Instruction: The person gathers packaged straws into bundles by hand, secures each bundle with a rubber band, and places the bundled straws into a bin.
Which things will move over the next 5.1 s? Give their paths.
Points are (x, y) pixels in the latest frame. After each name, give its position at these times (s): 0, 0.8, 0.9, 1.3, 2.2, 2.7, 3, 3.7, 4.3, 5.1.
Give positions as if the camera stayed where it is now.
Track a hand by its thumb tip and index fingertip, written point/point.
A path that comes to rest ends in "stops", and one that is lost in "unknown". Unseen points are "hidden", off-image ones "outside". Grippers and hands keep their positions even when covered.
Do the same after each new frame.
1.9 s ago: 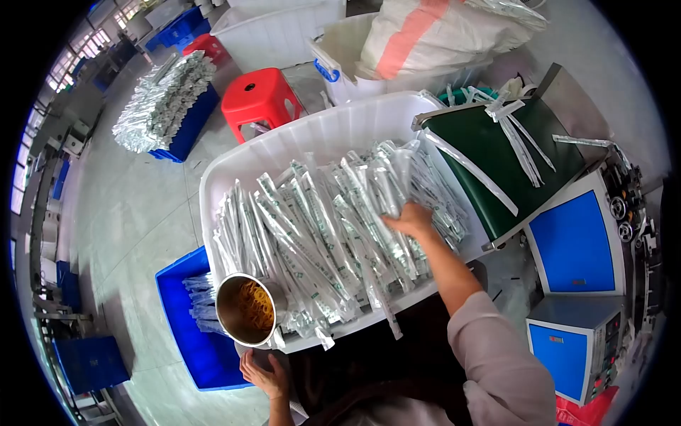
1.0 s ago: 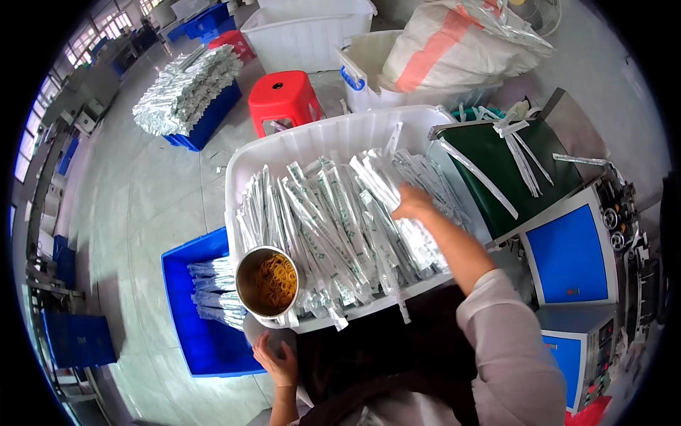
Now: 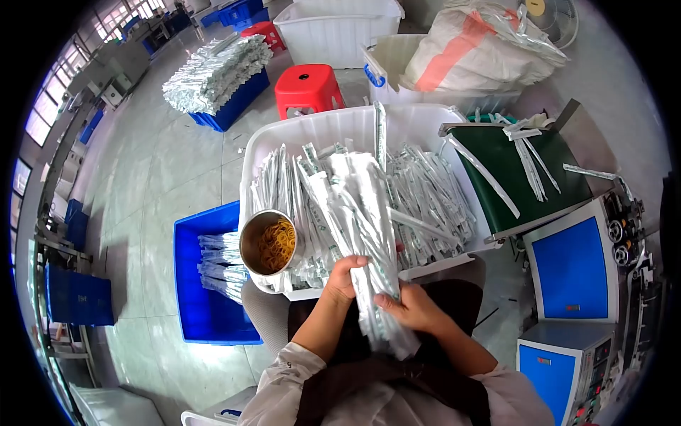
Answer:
bundle of wrapped straws: (367, 250) (359, 268) (370, 261) (388, 286) (381, 293) (328, 297) (331, 327) (245, 328) (258, 315) (347, 302)
left hand: (364, 260)/(390, 242) (351, 269)/(380, 249) (371, 277)/(399, 264) (386, 284)/(414, 269) (388, 298)/(408, 278) (326, 303)/(345, 277) (360, 317)/(391, 290) (265, 332)/(267, 305) (280, 310)/(279, 291) (355, 317)/(377, 300)
right hand: (377, 300)/(382, 278) (400, 235)/(408, 221) (394, 212)/(412, 176) (369, 247)/(364, 219) (358, 256)/(350, 221) (362, 364)/(346, 341) (323, 278)/(318, 267) (275, 236)/(278, 238) (280, 289)/(280, 287) (399, 269)/(395, 243)

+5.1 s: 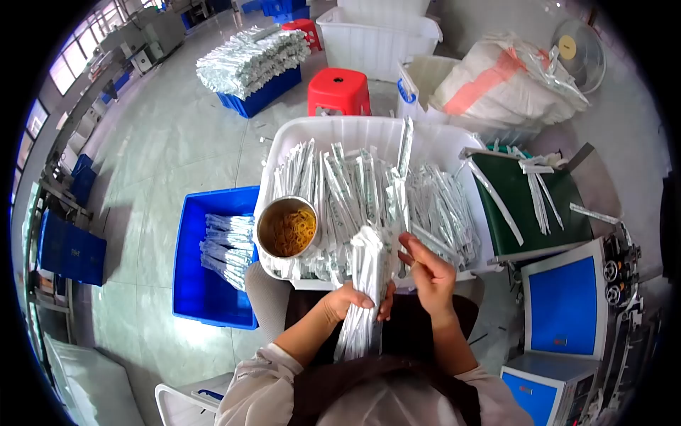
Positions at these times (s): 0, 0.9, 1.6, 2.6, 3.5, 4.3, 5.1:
bundle of wrapped straws: (365, 290) (396, 286) (201, 285) hidden (222, 292) stops
bundle of wrapped straws: hidden hidden hidden (453, 210) (454, 195) (389, 246) (379, 284)
left hand: (368, 306)/(389, 295) (389, 326)/(397, 298) (196, 278)/(197, 279) (284, 294)/(274, 274) (288, 288)/(283, 276) (398, 239)/(407, 231) (382, 269)/(396, 264)
right hand: (414, 267)/(416, 242) (405, 287)/(372, 232) (368, 260)/(364, 249) (448, 213)/(462, 221) (459, 208)/(468, 203) (391, 274)/(407, 245) (388, 280)/(407, 241)

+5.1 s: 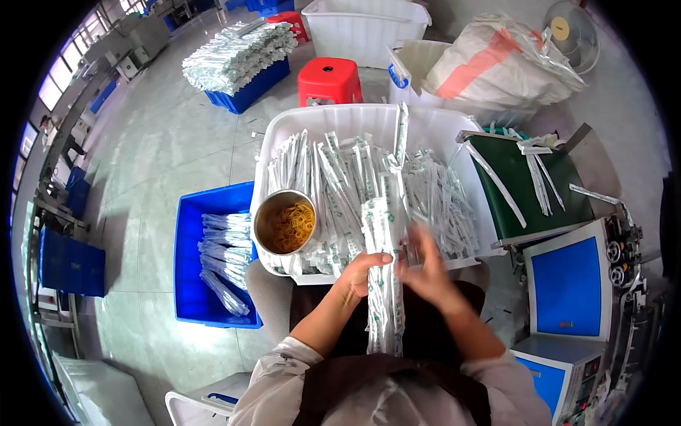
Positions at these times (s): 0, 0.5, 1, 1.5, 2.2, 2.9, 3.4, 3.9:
bundle of wrapped straws: (384, 275) (400, 294) (390, 286) (291, 297) (289, 298) (290, 299) (305, 288) (347, 284)
left hand: (386, 260)/(400, 253) (375, 265)/(421, 265) (378, 282)/(407, 268) (281, 308)/(287, 280) (282, 300)/(285, 274) (285, 298)/(286, 275) (311, 287)/(312, 268) (340, 298)/(369, 274)
right hand: (394, 271)/(410, 229) (381, 236)/(383, 225) (364, 242)/(357, 225) (299, 229)/(302, 229) (297, 228)/(299, 231) (300, 234)/(301, 234) (315, 267)/(316, 260) (404, 274)/(416, 278)

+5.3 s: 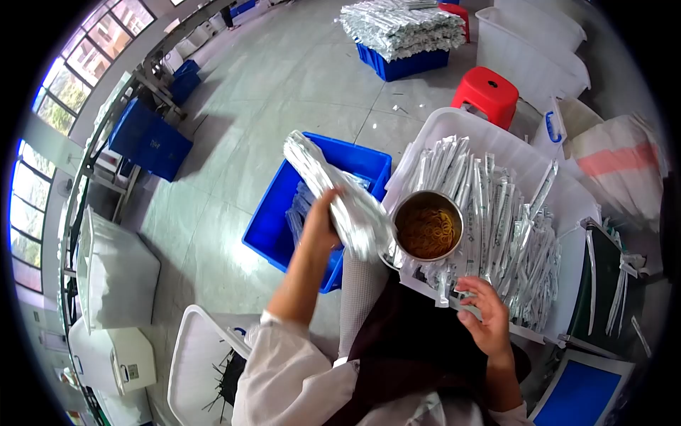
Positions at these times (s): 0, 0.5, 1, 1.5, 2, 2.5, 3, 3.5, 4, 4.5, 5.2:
bundle of wrapped straws: (338, 198) (345, 172) stops
bundle of wrapped straws: hidden hidden hidden hidden hidden hidden hidden (539, 273) (539, 264) (537, 263) (557, 261)
left hand: (338, 186)/(348, 189) (338, 226)/(330, 222) (372, 255)/(360, 238) (375, 255)/(361, 238) (376, 255)/(360, 236) (374, 255)/(363, 238) (374, 257)/(367, 245) (371, 256)/(361, 244) (372, 257)/(365, 246) (371, 257)/(362, 242) (385, 255)/(370, 237)
right hand: (460, 313)/(467, 281) (545, 297)/(555, 294) (533, 280)/(557, 264) (537, 277)/(548, 271) (517, 299)/(543, 270) (545, 270)/(556, 262) (541, 275)/(555, 269) (537, 275)/(549, 276) (532, 268)/(549, 259) (534, 267)/(550, 258) (548, 272)/(569, 263)

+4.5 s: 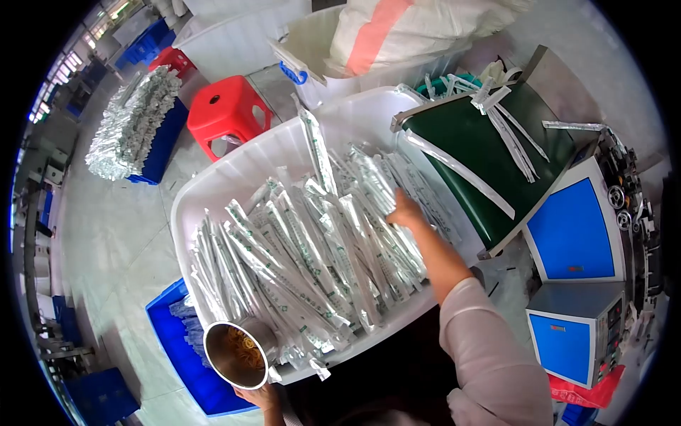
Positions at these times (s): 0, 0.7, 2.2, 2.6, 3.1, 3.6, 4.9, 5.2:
bundle of wrapped straws: (389, 211) (397, 195) (379, 331) (382, 353) (301, 393) (313, 373) (411, 367) (379, 343)
left hand: (256, 373)/(241, 368) (254, 375)/(233, 374) (393, 412)/(411, 378) outside/(393, 388) outside/(255, 421) outside/(280, 408) outside outside/(375, 418)
right hand: (390, 219)/(398, 189) (398, 230)/(412, 196) (342, 368)/(341, 318) (317, 386)/(325, 379) (244, 358)/(246, 351) (278, 415)/(273, 412) outside outside/(296, 393)

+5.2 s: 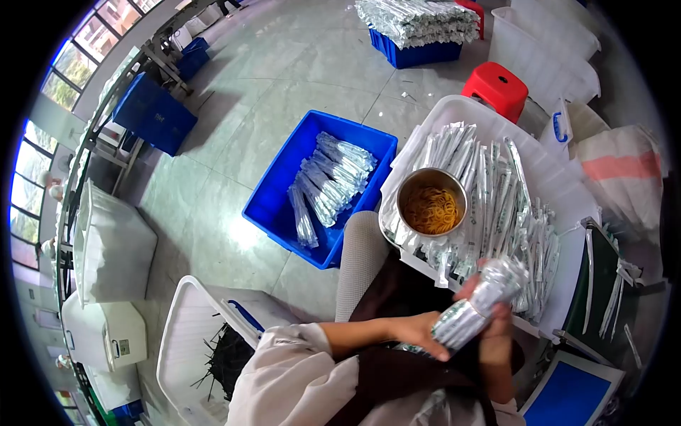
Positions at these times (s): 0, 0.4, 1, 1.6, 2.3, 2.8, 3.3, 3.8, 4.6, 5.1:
bundle of wrapped straws: (468, 311) (359, 220) (350, 147) stops
bundle of wrapped straws: hidden hidden hidden (528, 263) (530, 256) (554, 270) (538, 282) (496, 286) (492, 284) (508, 286)
left hand: (442, 362)/(457, 343) (384, 231)/(398, 222) (374, 232)/(368, 223) (378, 239)/(374, 222) (388, 237)/(389, 225) (398, 260)/(399, 245) (558, 283)/(555, 284) (488, 286)/(503, 285) (493, 282)/(500, 282) (504, 296)/(519, 303)
right hand: (497, 311)/(481, 260) (446, 274)/(447, 241) (520, 266)/(533, 257) (519, 265)/(534, 260) (522, 257)/(535, 249) (552, 278)/(564, 270) (516, 300)/(552, 286) (477, 319)/(470, 302) (495, 312)/(496, 318) (524, 249)/(522, 251)

